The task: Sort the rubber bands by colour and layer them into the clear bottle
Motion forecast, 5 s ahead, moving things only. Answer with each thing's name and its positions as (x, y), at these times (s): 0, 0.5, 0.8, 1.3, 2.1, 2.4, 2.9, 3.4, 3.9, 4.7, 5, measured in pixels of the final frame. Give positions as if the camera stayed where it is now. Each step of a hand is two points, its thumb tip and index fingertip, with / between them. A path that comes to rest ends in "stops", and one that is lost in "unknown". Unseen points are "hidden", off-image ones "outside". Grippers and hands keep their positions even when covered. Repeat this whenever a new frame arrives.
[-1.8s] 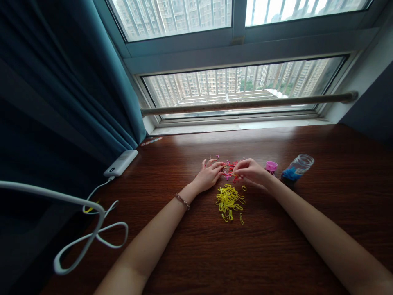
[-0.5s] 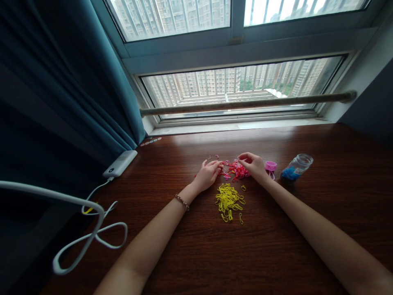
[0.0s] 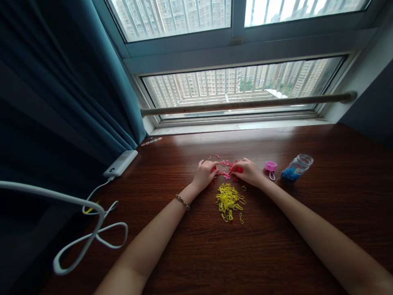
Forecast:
left hand: (218, 170)/(220, 164) (217, 168)/(219, 166) (215, 166)/(217, 166) (217, 165)/(217, 162) (223, 173)/(224, 172) (221, 173)/(222, 174) (223, 172)/(222, 172) (220, 175)/(219, 166) (214, 173)/(213, 171) (208, 169)/(214, 159) (204, 171)/(210, 159)
right hand: (233, 172)/(232, 172) (238, 160)/(238, 157) (240, 161)/(240, 155) (238, 165)/(236, 162) (248, 156)/(247, 157) (238, 165)/(238, 162) (243, 157)/(243, 155) (235, 171)/(232, 169) (236, 155)/(233, 155) (236, 164)/(234, 165) (238, 160)/(237, 161)

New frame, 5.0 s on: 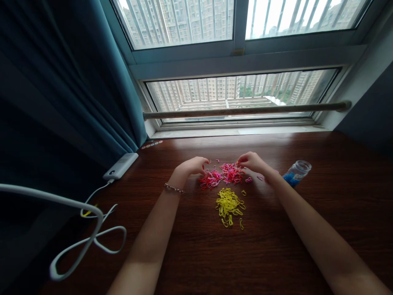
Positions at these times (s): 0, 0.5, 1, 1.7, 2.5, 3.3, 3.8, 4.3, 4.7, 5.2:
left hand: (205, 175)/(210, 164) (205, 176)/(209, 165) (202, 186)/(213, 170) (212, 188)/(214, 163) (215, 159)/(218, 157) (213, 160)/(218, 155) (205, 182)/(205, 174) (212, 175)/(215, 175) (212, 186)/(212, 181) (221, 183)/(219, 177)
right hand: (238, 165)/(237, 166) (241, 167)/(237, 165) (242, 173)/(237, 176) (230, 181)/(231, 163) (240, 157)/(235, 156) (239, 159)/(233, 159) (253, 178)/(249, 175) (251, 175)/(248, 172) (248, 173)/(245, 172) (235, 178)/(234, 178)

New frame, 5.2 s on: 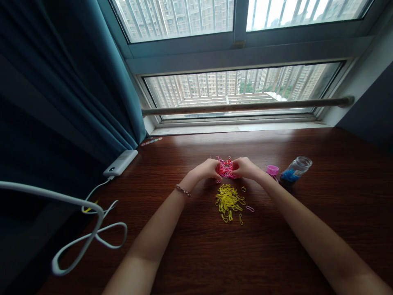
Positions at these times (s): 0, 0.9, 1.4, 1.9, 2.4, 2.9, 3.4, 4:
left hand: (221, 179)/(219, 173) (212, 167)/(210, 161) (217, 175)/(215, 170) (214, 162)/(217, 155) (212, 163)/(211, 154) (219, 166)/(222, 162) (212, 159)/(214, 153) (209, 169)/(212, 165)
right hand: (234, 174)/(234, 174) (255, 209)/(249, 202) (255, 204)/(249, 199) unknown

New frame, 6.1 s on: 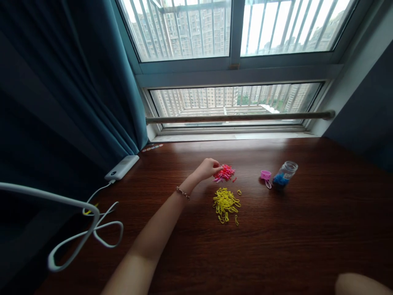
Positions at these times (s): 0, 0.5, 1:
left hand: (224, 168)/(220, 173) (228, 184)/(221, 189) (222, 196)/(223, 188)

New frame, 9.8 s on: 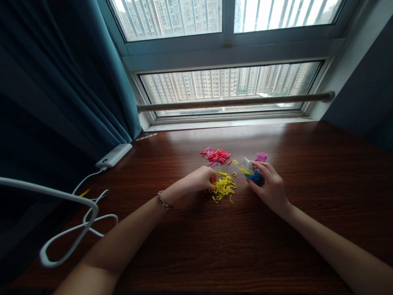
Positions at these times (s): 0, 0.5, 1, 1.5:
clear bottle with blue bands: (251, 171) (247, 175) (244, 181) (245, 179)
small bunch of yellow rubber bands: (216, 183) (222, 173) (228, 177) (230, 173)
left hand: (216, 190)/(215, 186) (217, 174)/(218, 174) (228, 179)/(226, 176) (230, 176)/(230, 171)
right hand: (251, 177)/(250, 163) (251, 180)/(245, 167) (247, 185)/(239, 172) (246, 185)/(242, 171)

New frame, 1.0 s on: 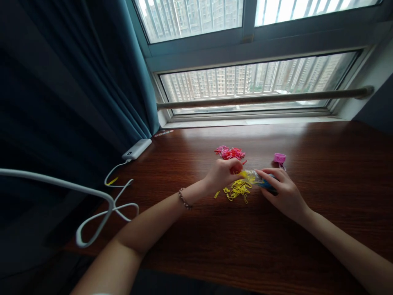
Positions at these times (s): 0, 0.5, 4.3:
clear bottle with blue bands: (260, 180) (262, 179) (217, 178)
small bunch of yellow rubber bands: (244, 175) (247, 172) (216, 178)
left hand: (245, 177)/(243, 174) (247, 174)/(247, 169) (219, 186)/(220, 172)
right hand: (264, 185)/(256, 171) (263, 184)/(259, 170) (253, 195)/(252, 175)

